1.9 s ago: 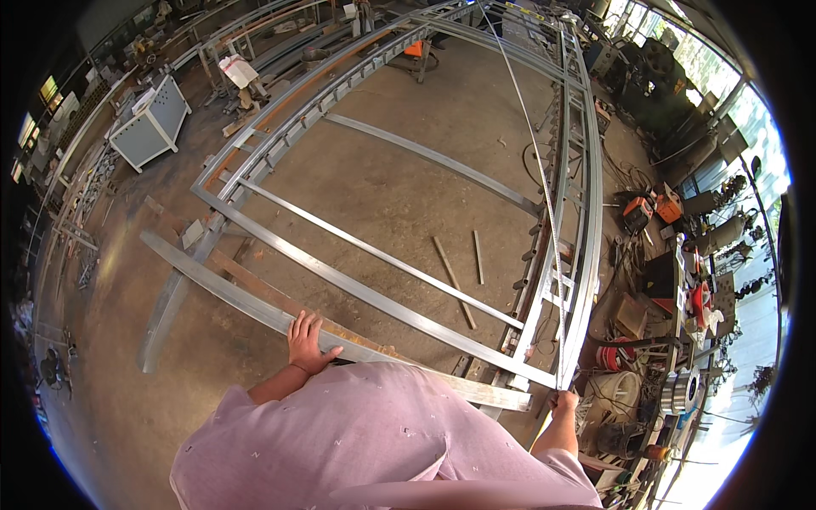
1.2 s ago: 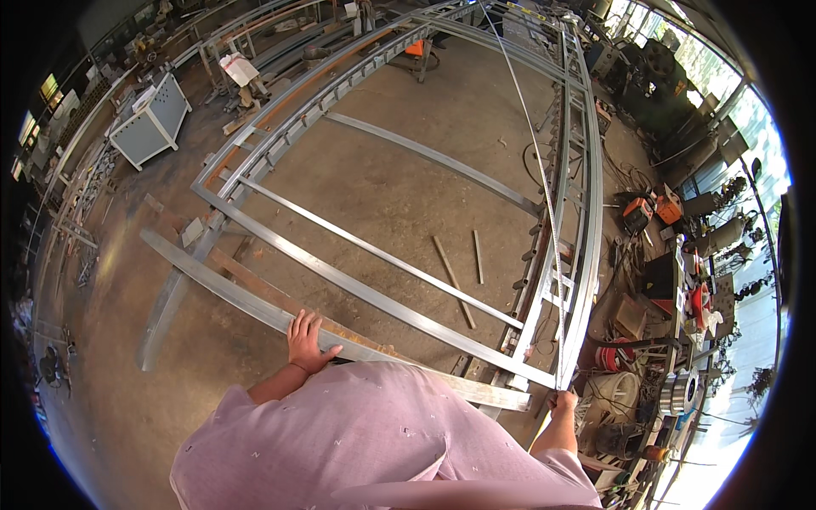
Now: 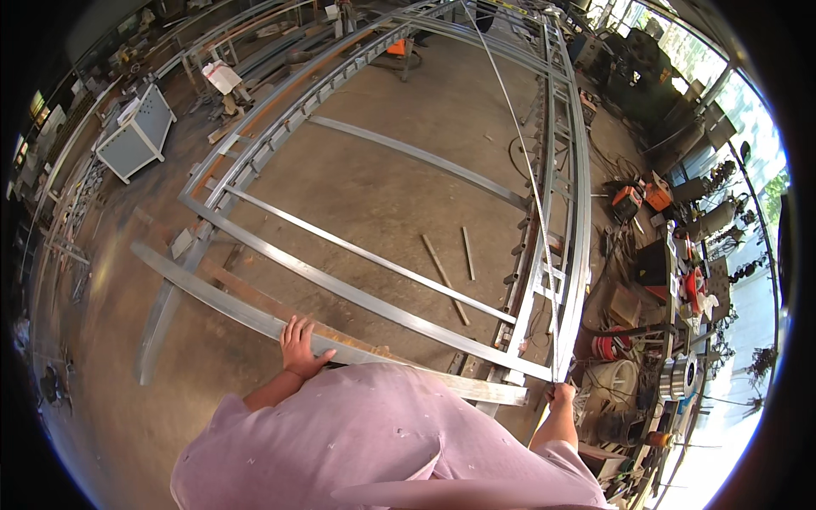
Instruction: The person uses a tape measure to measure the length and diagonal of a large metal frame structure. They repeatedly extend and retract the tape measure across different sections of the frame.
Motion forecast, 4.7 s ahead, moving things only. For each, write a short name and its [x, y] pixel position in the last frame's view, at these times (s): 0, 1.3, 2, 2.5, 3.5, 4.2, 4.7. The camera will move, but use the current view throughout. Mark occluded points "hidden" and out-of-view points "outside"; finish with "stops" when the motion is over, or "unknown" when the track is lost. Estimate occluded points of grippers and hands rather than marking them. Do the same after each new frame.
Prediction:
tape measure: [535, 191] [538, 204] [537, 202] [543, 238] [541, 238] [536, 202] [535, 191]

